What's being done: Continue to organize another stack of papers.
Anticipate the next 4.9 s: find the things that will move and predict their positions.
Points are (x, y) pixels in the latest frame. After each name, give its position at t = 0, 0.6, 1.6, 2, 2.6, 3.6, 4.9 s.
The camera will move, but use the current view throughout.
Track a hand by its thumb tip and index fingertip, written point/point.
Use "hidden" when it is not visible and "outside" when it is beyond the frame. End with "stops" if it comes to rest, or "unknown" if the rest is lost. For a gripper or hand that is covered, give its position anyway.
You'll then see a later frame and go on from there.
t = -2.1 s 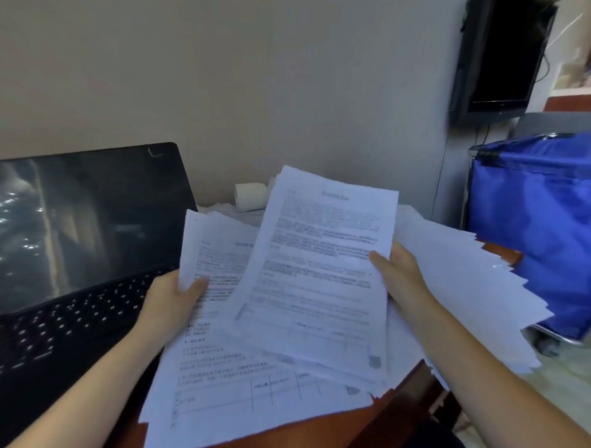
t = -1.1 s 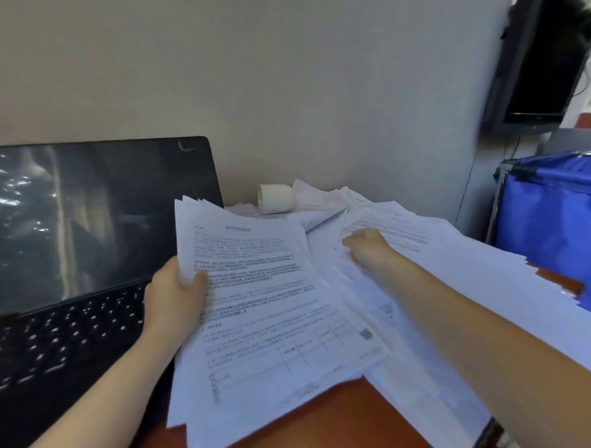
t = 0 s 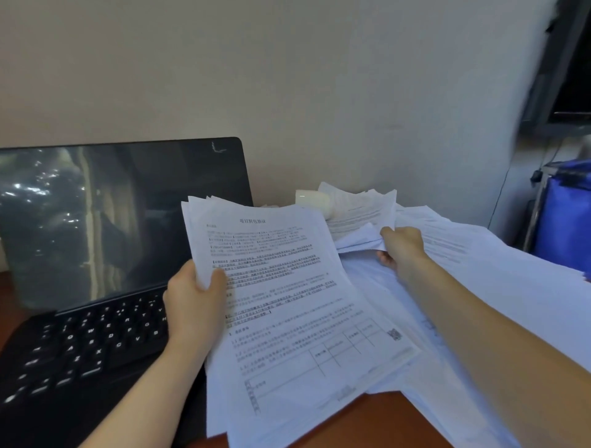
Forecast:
stack of white papers: (282, 319) (285, 318) (313, 348) (317, 349) (315, 343) (304, 344) (309, 363)
printed paper sheets: (360, 224) (363, 210) (325, 333) hidden hidden hidden hidden
printed paper sheets: (443, 242) (443, 242) (443, 242) (425, 252) (386, 216) hidden hidden
blank white sheets: hidden hidden hidden hidden hidden (421, 270) (310, 336)
left hand: (215, 269)/(224, 265) (220, 269)/(226, 262) (248, 269)/(250, 284) (254, 280)/(253, 276) (250, 280)/(250, 277) (234, 282)/(243, 276) (255, 286)/(254, 285)
right hand: (386, 234)/(382, 238) (391, 230)/(390, 232) (384, 328)/(372, 325) (402, 285)/(417, 274) (428, 243)/(411, 236) (400, 308)/(412, 292) (434, 414)/(391, 392)

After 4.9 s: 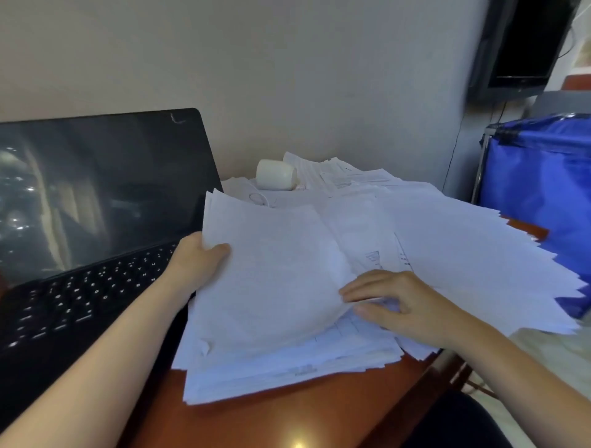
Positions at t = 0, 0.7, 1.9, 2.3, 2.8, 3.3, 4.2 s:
stack of white papers: (277, 300) (295, 304) (295, 305) (301, 303) (294, 298) (289, 297) (283, 290)
blank white sheets: (365, 231) (387, 248) (320, 279) (315, 285) hidden hidden hidden
blank white sheets: hidden hidden hidden hidden (415, 258) (419, 265) (400, 247)
left hand: (225, 241)/(225, 242) (237, 248)/(235, 243) (236, 242)/(224, 235) (239, 236)/(226, 232) (232, 247)/(233, 241) (228, 245)/(232, 241) (219, 241)/(224, 238)
right hand: (357, 302)/(335, 303) (393, 305)/(396, 273) (340, 261)/(337, 253) (367, 262)/(365, 252) (403, 313)/(400, 258) (409, 273)/(405, 274) (389, 269)/(392, 258)

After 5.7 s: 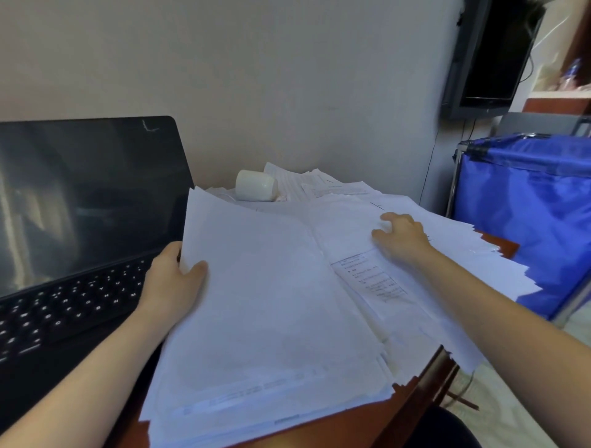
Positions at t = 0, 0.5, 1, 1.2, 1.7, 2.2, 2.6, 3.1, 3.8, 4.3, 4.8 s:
stack of white papers: (259, 319) (258, 302) (267, 290) (265, 287) (270, 287) (260, 286) (265, 305) (270, 298) (272, 295) (271, 299) (270, 300)
blank white sheets: (356, 229) (349, 227) (351, 224) (352, 227) (361, 205) (399, 173) (323, 206) (277, 286) hidden hidden hidden
left hand: (202, 259)/(199, 249) (196, 253)/(196, 243) (208, 242)/(209, 235) (208, 241)/(209, 233) (203, 241)/(204, 232) (197, 242)/(203, 241) (200, 242)/(204, 248) (211, 235)/(206, 242) (204, 244)/(202, 235) stops
right hand: (376, 230)/(382, 217) (385, 225)/(401, 227) (383, 219)/(395, 217) (388, 229)/(400, 223) (345, 230)/(343, 221) (403, 206)/(411, 200) (364, 215)/(361, 210) (309, 239)/(302, 238) (379, 214)/(400, 211) (354, 222)/(366, 237) (392, 206)/(396, 221)

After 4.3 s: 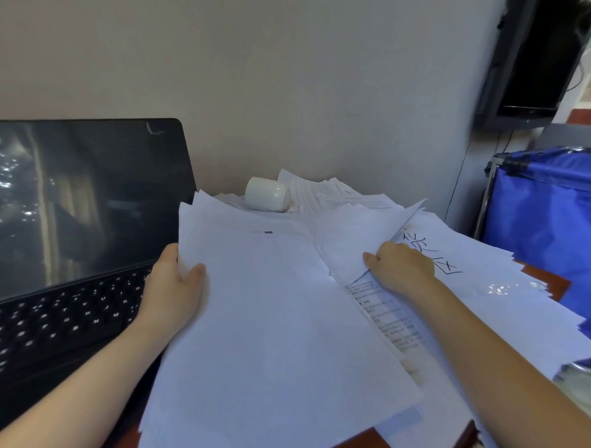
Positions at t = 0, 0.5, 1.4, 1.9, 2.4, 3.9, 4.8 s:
stack of white papers: (270, 328) (269, 330) (268, 331) (271, 330) (269, 328) (264, 344) (250, 325)
blank white sheets: (362, 238) (372, 229) (376, 249) (377, 250) (377, 247) (303, 261) hidden
printed paper sheets: hidden hidden hidden hidden hidden (391, 224) (363, 241)
left hand: (199, 260)/(198, 249) (200, 262)/(198, 253) (200, 259)/(200, 250) (201, 263)/(200, 253) (200, 262)/(199, 252) (189, 259)/(192, 260) (172, 255)/(166, 246)
right hand: (371, 244)/(384, 262) (417, 227)/(420, 245) (398, 235)/(432, 232) (407, 237)/(429, 227) (415, 236)/(430, 218) (350, 260)/(345, 259) (359, 279)/(360, 276)

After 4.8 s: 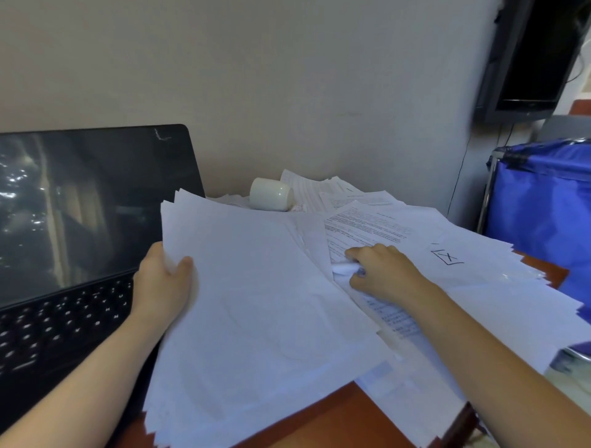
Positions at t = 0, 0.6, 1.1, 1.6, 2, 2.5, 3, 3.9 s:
stack of white papers: (259, 319) (265, 318) (266, 317) (267, 318) (268, 322) (269, 319) (270, 319) (268, 327)
printed paper sheets: (365, 236) (375, 227) (382, 231) (381, 232) (378, 230) (365, 224) (366, 221) (279, 277)
left hand: (184, 254)/(178, 245) (188, 258)/(182, 251) (190, 260)/(186, 253) (193, 260)/(188, 254) (194, 260)/(189, 253) (194, 260)/(191, 255) (194, 259)/(193, 257) (181, 259)/(191, 264)
right hand: (362, 272)/(362, 270) (401, 237)/(397, 251) (394, 254)/(414, 249) (393, 256)/(416, 240) (390, 252)/(430, 223) (373, 246)/(383, 236) (348, 252)/(351, 246) (287, 243)/(282, 268)

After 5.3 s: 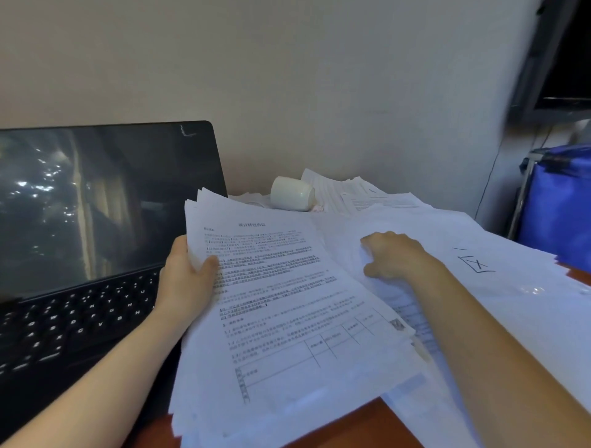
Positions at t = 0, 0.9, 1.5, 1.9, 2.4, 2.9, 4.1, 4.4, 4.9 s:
stack of white papers: (286, 323) (275, 333) (278, 330) (287, 350) (287, 344) (294, 344) (374, 199) (382, 203) (374, 202)
blank white sheets: (388, 240) (393, 242) (390, 219) (292, 251) (276, 300) (291, 311) hidden hidden hidden
left hand: (211, 251)/(203, 237) (212, 260)/(208, 244) (210, 257)/(208, 246) (224, 262)/(224, 265) (222, 270)/(219, 264) (227, 275)/(226, 270) (313, 115)/(272, 44) (343, 49)/(285, 8) outside
right hand: (366, 269)/(371, 255) (372, 276)/(369, 270) (451, 237)/(444, 248) (366, 299)/(341, 273) (352, 355)/(331, 345) (341, 289)/(348, 259) (481, 126)/(471, 96) (470, 107)/(483, 55) outside

